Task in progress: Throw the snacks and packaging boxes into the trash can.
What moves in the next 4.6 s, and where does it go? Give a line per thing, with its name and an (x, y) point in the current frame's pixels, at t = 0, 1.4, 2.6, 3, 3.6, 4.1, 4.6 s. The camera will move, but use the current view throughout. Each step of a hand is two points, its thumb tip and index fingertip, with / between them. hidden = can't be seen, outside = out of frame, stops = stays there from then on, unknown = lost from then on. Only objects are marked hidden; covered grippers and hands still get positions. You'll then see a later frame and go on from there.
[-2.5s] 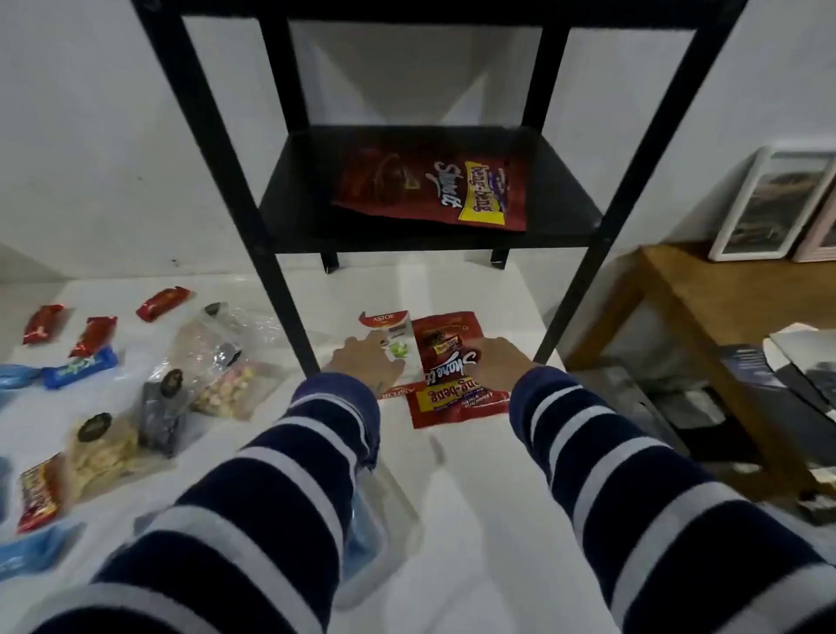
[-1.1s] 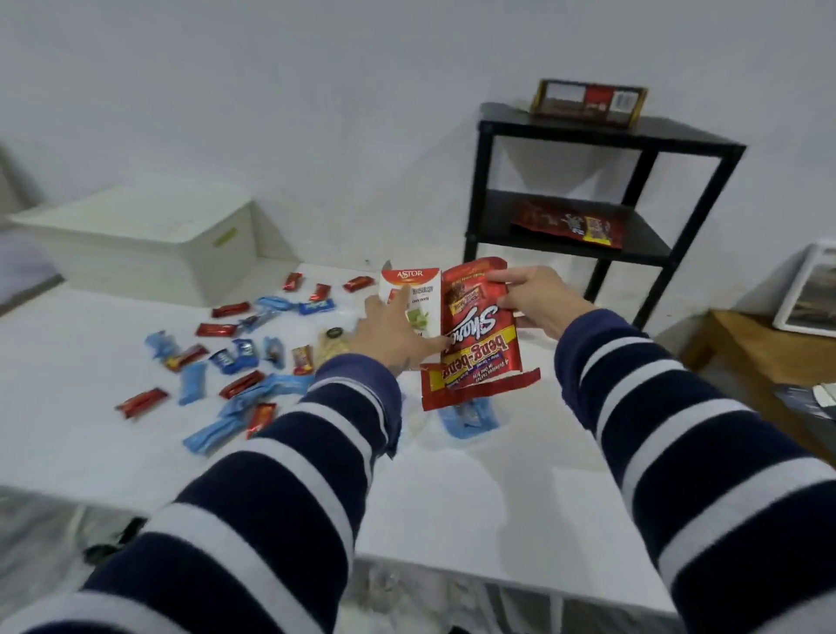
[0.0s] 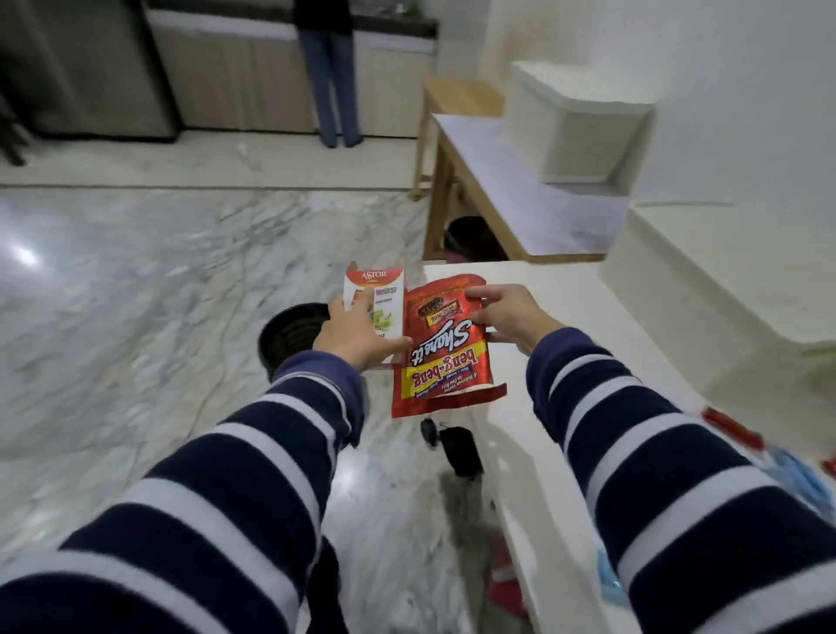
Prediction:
white and red Astor box: (376, 303) (294, 329) hidden hidden hidden hidden hidden
red Beng-Beng pouch: (443, 346) (304, 312) (270, 246) hidden hidden hidden hidden
left hand: (416, 338)/(371, 286) (310, 323)/(288, 328) (356, 157)/(362, 156) (450, 215)/(474, 207) outside unknown
right hand: (470, 316)/(464, 293) (324, 322)/(322, 317) (369, 166)/(381, 167) (471, 225)/(499, 227) outside unknown

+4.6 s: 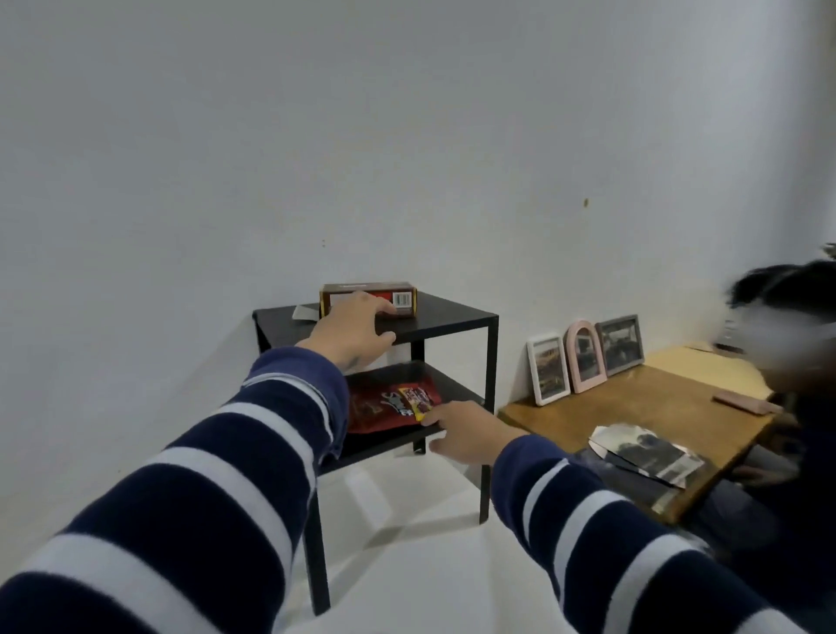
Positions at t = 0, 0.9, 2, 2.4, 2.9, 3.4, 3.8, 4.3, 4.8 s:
red Beng-Beng pouch: (391, 405) (406, 407) outside hidden hidden hidden hidden hidden hidden
left hand: (395, 334)/(398, 308) (415, 342)/(410, 286) unknown
right hand: (429, 442)/(422, 420) (427, 423)/(401, 412) outside unknown

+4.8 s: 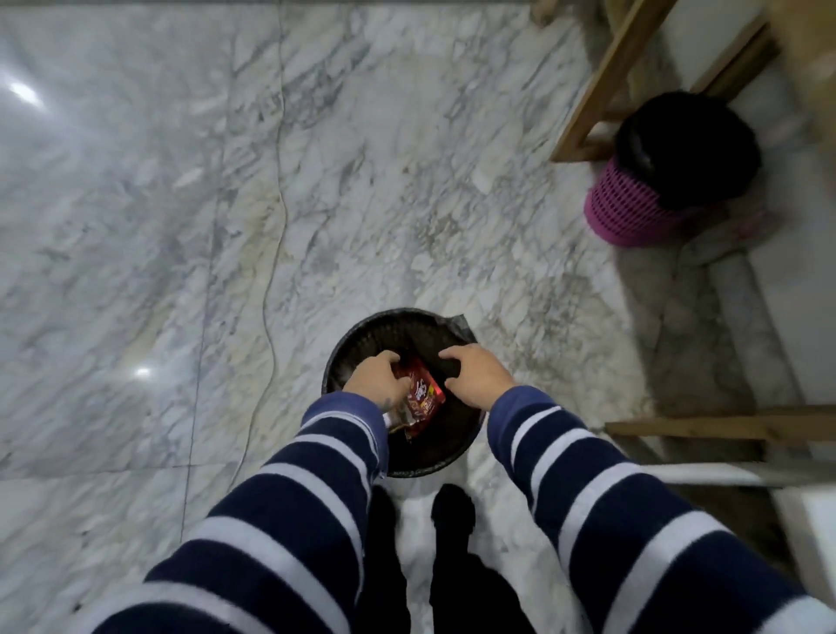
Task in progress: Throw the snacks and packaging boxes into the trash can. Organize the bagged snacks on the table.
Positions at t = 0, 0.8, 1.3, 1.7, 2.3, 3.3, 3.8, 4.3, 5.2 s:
left hand: (409, 377)/(396, 354) outside unknown
right hand: (450, 378)/(438, 350) outside unknown

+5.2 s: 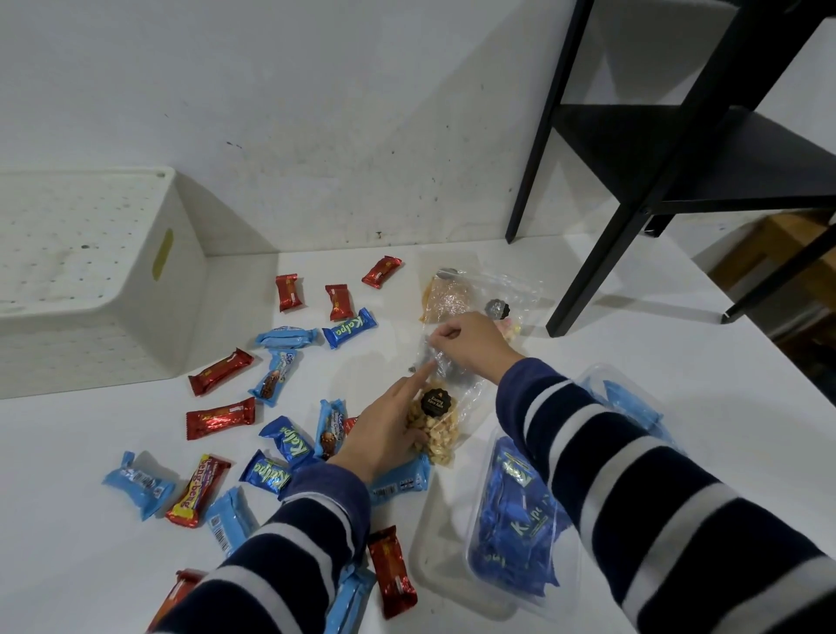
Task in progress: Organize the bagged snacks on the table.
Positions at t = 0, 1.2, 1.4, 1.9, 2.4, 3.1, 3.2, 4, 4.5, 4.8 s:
clear bag of nuts: (438, 413) (429, 408) (427, 409) (428, 403) (411, 387) (311, 249) (297, 236) (284, 245) stops
clear bag of dark snacks: (444, 363) (444, 363) (444, 363) (444, 363) (444, 363) (444, 363) (444, 363) (444, 363) (458, 344) (457, 352)
left hand: (420, 434)/(433, 359) (431, 343)/(435, 352) (429, 348)/(432, 355) (433, 389)/(418, 351) (409, 372)/(385, 330) (321, 355)/(307, 324) (321, 360)/(308, 338) (334, 348)/(310, 309) (487, 367)/(437, 300) (467, 398)/(436, 315)
right hand: (434, 338)/(438, 347) (445, 344)/(441, 357) (436, 346)/(438, 359) (442, 334)/(438, 346) (434, 386)/(413, 334) (342, 248)/(314, 206) (325, 235)/(302, 194) (343, 288)/(322, 273) (488, 277)/(469, 254) (501, 300)/(499, 303)

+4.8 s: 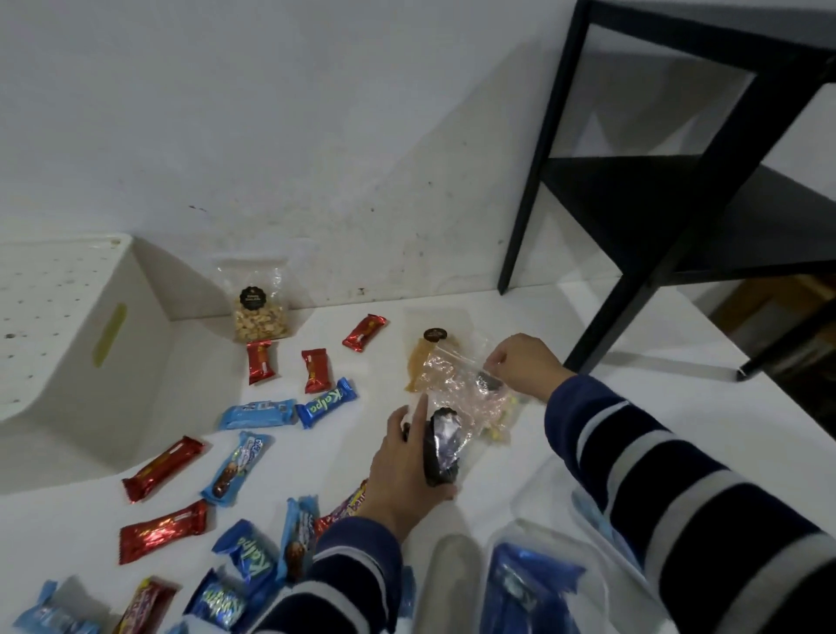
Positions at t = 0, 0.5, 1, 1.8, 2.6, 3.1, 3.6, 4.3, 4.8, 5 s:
clear bag of dark snacks: (447, 431) (421, 488) (424, 504) (422, 501) (422, 503) (422, 502) (424, 498) (419, 510) (414, 488) (404, 467)
left hand: (458, 490)/(421, 391) (436, 557)/(396, 441) (439, 573)/(398, 455) (440, 570)/(395, 450) (440, 570)/(396, 453) (438, 567)/(396, 454) (446, 564)/(397, 452) (415, 433)/(420, 439) (408, 485)/(388, 435) (367, 445)/(342, 408)
right hand: (493, 371)/(491, 372) (488, 437)/(479, 426) (479, 435)/(479, 440) (445, 423)/(448, 424) (418, 411)/(425, 423) (407, 405)/(410, 420) (462, 425)/(451, 421) (438, 427)/(434, 447) (427, 483)/(418, 412) (436, 462)/(413, 392)

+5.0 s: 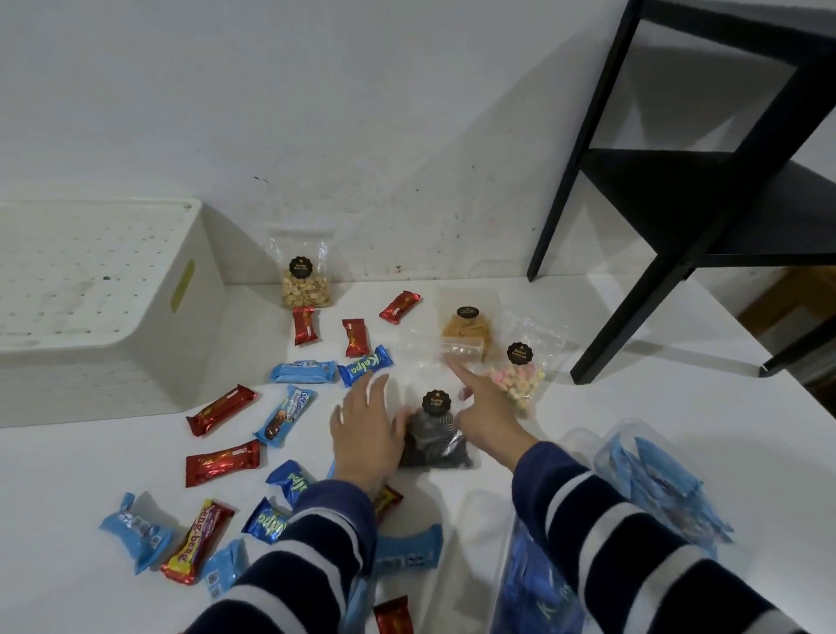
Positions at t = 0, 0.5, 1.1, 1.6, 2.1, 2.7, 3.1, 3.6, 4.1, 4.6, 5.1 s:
clear bag of dark snacks: (436, 425) (367, 273) (354, 276) stops
clear bag of pastel marshmallows: (520, 371) (520, 371) (520, 371) (520, 371) (552, 342) (493, 396) (469, 443) (458, 453) (455, 453) (452, 449) (450, 444)
left hand: (406, 400)/(383, 366) (387, 428)/(347, 372) (386, 427)/(347, 368) (411, 413)/(378, 354) (542, 403)/(497, 335) (480, 449)/(446, 374) (467, 483)/(430, 402) (465, 488)/(428, 405) stops
right hand: (467, 420)/(448, 356) (397, 266)/(374, 216) (380, 275)/(366, 240) (465, 350)/(446, 334) (560, 340)/(545, 307) (520, 364)/(513, 364) (506, 388)/(494, 389) (480, 384)/(477, 392) (468, 376)/(465, 384) (459, 373)/(456, 371) (450, 363)/(446, 369)

